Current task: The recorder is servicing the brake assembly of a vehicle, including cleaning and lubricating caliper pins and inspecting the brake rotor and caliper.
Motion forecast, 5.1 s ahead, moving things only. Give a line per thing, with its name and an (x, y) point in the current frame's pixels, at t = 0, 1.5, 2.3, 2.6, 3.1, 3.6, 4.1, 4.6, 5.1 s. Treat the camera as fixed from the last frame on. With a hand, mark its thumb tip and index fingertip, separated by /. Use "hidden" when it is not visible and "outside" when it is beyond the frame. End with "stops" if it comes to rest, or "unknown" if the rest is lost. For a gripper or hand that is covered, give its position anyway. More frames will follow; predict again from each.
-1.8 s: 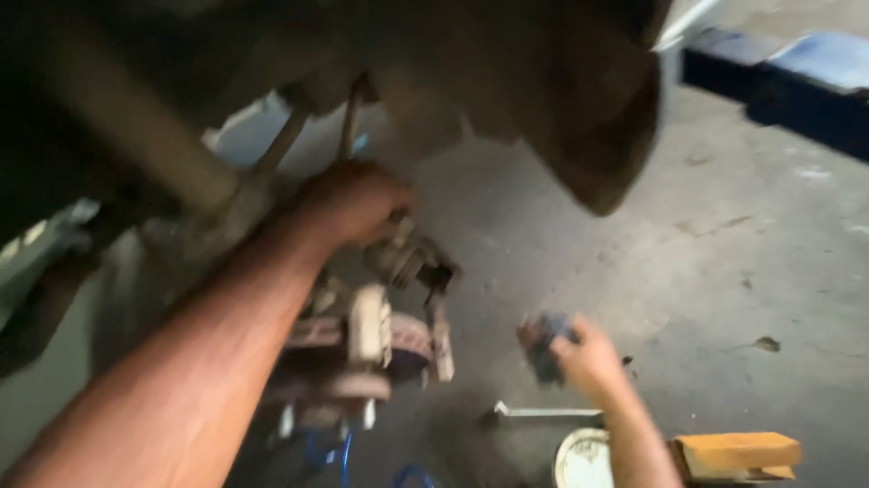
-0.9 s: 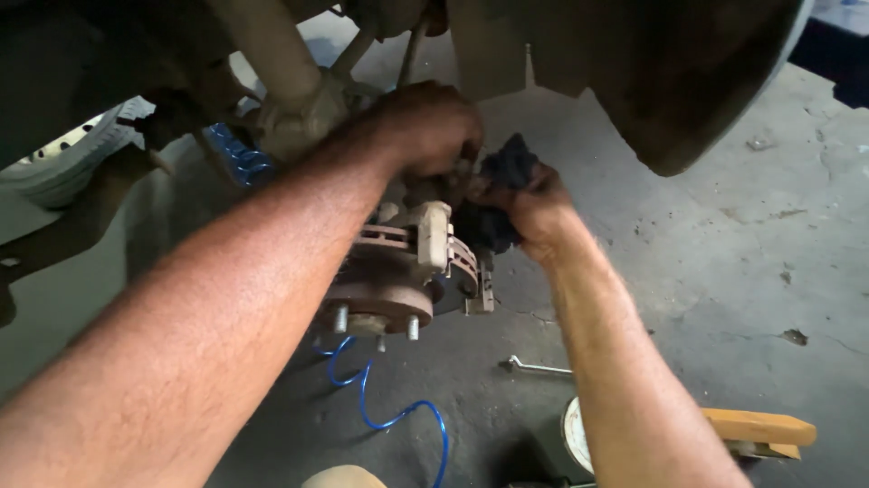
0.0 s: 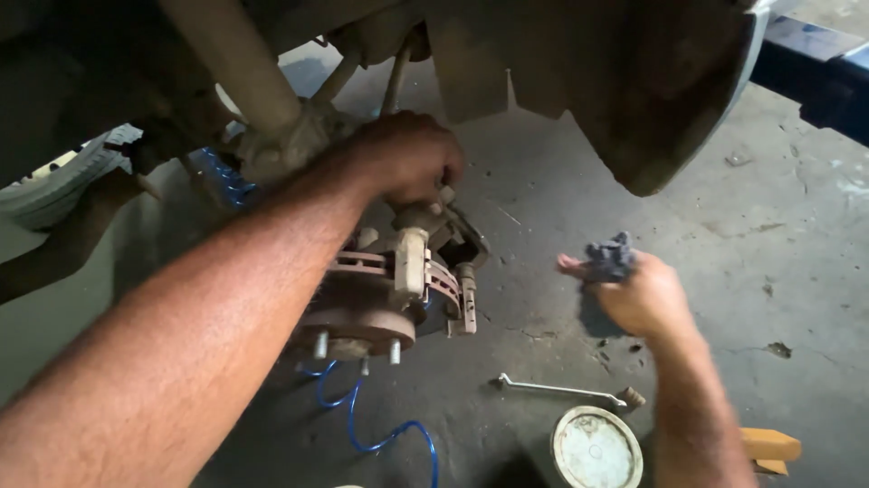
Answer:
blue and red cleaning rag: (603, 263) (551, 234) (561, 213) (484, 213) (477, 233) (553, 223) (545, 238) (530, 231) (553, 310)
brake caliper: (445, 230) (461, 239) (465, 235) (437, 220) (426, 226) (455, 241) (451, 238) (437, 235) (439, 234)
left hand: (429, 204)/(446, 183) (449, 222)/(460, 198) (454, 225)/(464, 197) (441, 217)/(454, 198) (431, 207)/(455, 199) (443, 222)/(455, 195) (440, 220)/(449, 194) (437, 212)/(454, 190) (427, 208)/(438, 191)
right hand: (592, 274)/(582, 257) (559, 210)/(556, 200) (578, 186)/(560, 189) (464, 227)/(472, 198) (468, 252)/(475, 207) (542, 206)/(533, 195) (529, 258)/(523, 232) (475, 246)/(475, 218) (539, 322)/(545, 305)

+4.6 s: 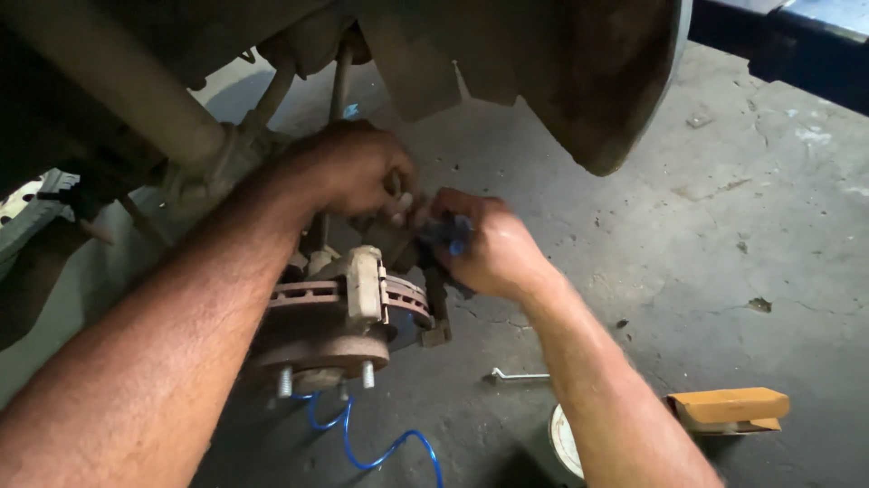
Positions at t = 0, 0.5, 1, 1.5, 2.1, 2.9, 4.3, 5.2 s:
blue and red cleaning rag: (445, 233) (520, 298) (541, 328) stops
brake caliper: (396, 237) (399, 236) (378, 231) (381, 240) (379, 247) (379, 250) (391, 244) (394, 241)
ribbed rubber pin boot: hidden (616, 373) hidden hidden hidden (521, 252) hidden (453, 227)
left hand: (392, 215)/(407, 189) (382, 212)/(392, 191) (365, 212)/(372, 189) (368, 213)/(376, 196) (368, 219)/(371, 203) (368, 227)/(375, 213) (382, 226)/(393, 208) (390, 221)/(398, 204)
right hand: (435, 244)/(431, 215) (522, 307)/(526, 289) (579, 313)/(589, 304) (612, 369)/(620, 363) (605, 363)/(606, 362) (535, 267)/(513, 237) (434, 251)/(442, 232) (422, 228)/(426, 216)

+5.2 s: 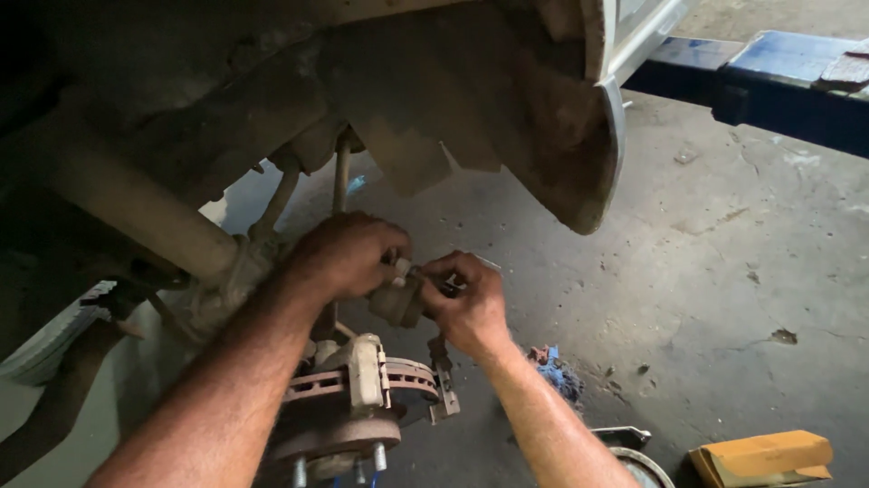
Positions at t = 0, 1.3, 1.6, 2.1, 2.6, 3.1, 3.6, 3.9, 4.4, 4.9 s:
blue and red cleaning rag: (555, 373) (555, 373) (555, 373) (555, 373) (555, 373) (555, 373) (555, 373) (538, 361) (570, 358) (581, 377)
ribbed rubber pin boot: (439, 350) hidden hidden hidden (484, 308) (642, 268) (561, 290) (557, 297) (550, 359) (541, 447)
metal caliper slide pin: hidden hidden hidden hidden (470, 316) (582, 309) (546, 295) (556, 288) (551, 332) (545, 386)
left hand: (394, 280)/(400, 262) (392, 279)/(403, 264) (392, 278)/(401, 266) (377, 274)/(388, 265) (408, 226)/(404, 199) (574, 288)/(578, 267) (533, 309)/(524, 291) (542, 329)/(530, 308) (547, 384)/(535, 361) (528, 407)/(517, 380)
right hand: (425, 282)/(428, 270) (414, 293)/(416, 279) (418, 286)/(423, 267) (443, 340)/(432, 335) (476, 286)/(462, 284) (582, 260)/(517, 239) (527, 317)/(517, 323) (539, 384)/(531, 367) (599, 331)/(576, 306) (587, 321)/(564, 327)

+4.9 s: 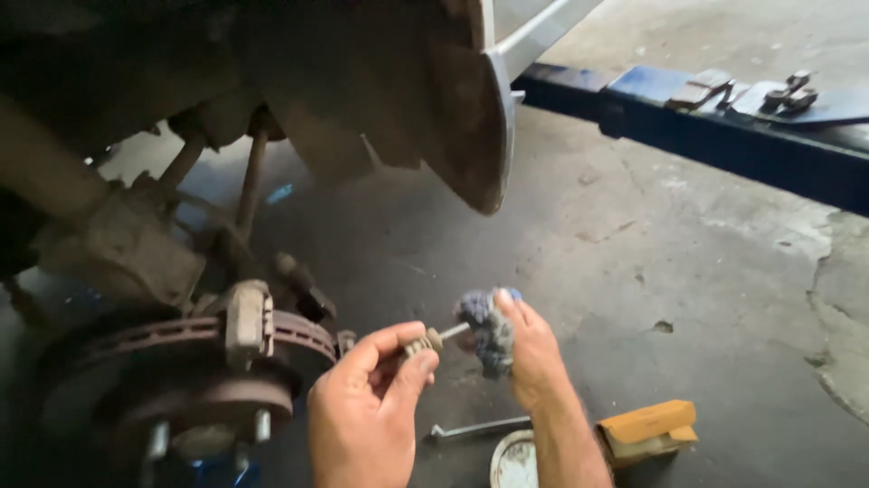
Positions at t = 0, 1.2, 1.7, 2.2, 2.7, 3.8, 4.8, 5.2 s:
blue and red cleaning rag: (486, 329) hidden hidden (479, 365) stops
ribbed rubber pin boot: (422, 344) (423, 313) (418, 334) (444, 318) (493, 299) (519, 280) (550, 289) (563, 270)
metal caliper slide pin: (449, 332) (437, 297) (434, 312) (432, 328) (449, 311) (449, 313) (453, 324) (453, 329)
left hand: (431, 351)/(425, 328) (430, 313)/(421, 296) (433, 314)/(425, 297) (448, 332)/(438, 313) (441, 320)/(423, 311) (443, 317)/(430, 306) (447, 326)/(433, 317) (449, 330)/(438, 320)
right hand: (503, 296)/(482, 305) (449, 301)/(446, 273) (439, 306)/(425, 288) (461, 300)/(453, 299) (507, 289)/(494, 284) (518, 277)/(520, 263) (539, 284)/(555, 288) (554, 255)/(566, 275)

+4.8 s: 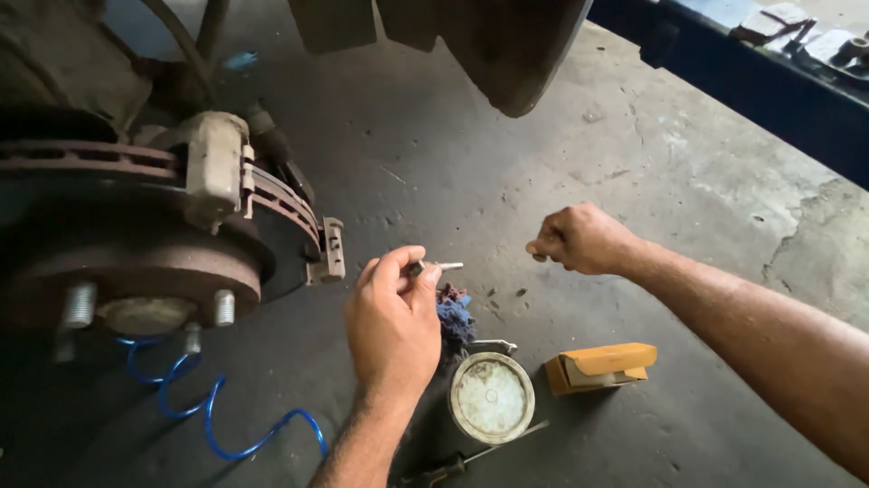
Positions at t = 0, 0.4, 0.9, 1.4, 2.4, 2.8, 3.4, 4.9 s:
ribbed rubber pin boot: (538, 252) (553, 235) (569, 206) (584, 198) (575, 198) (584, 188) (574, 220) (577, 220)
metal caliper slide pin: (437, 267) (435, 274) (437, 277) (437, 280) (440, 282) (442, 284) stops
left hand: (431, 268)/(415, 255) (431, 273)/(419, 261) (430, 276)/(420, 264) (430, 279)/(420, 267) (430, 282)/(420, 269) (435, 282)/(422, 271) stops
right hand: (528, 244)/(543, 252) (548, 217)/(554, 241) (576, 190)/(562, 201) (595, 177)/(591, 200) (580, 181)/(571, 191) (587, 157)/(587, 186) (561, 210)/(557, 214) (577, 222)/(569, 222)

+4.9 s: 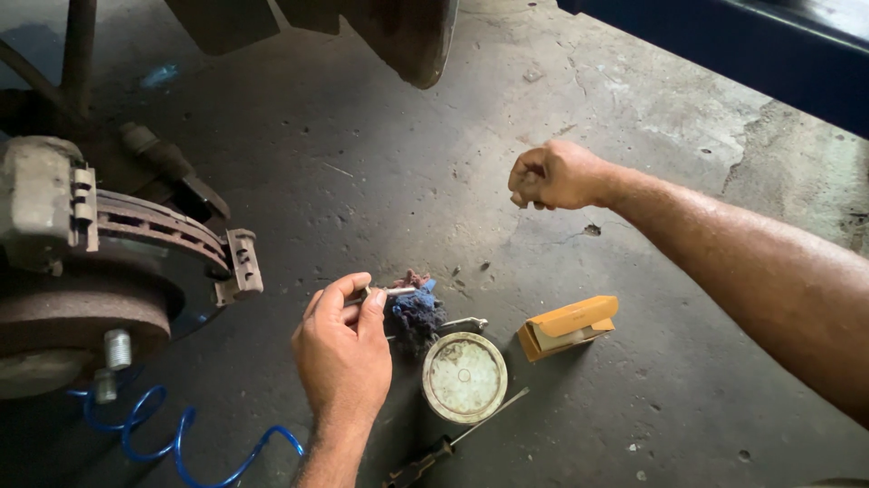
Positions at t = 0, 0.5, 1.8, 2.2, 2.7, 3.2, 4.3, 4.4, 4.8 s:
ribbed rubber pin boot: (524, 191) hidden hidden hidden hidden hidden (518, 169) (523, 165) (512, 170)
right hand: (523, 194)/(516, 195) (514, 197)/(511, 194) (518, 194)/(517, 196) (517, 191)/(517, 198) (527, 190)/(523, 198) (527, 189)/(525, 198) (538, 156)/(515, 158) (537, 154)/(515, 156) (527, 157)/(506, 155)

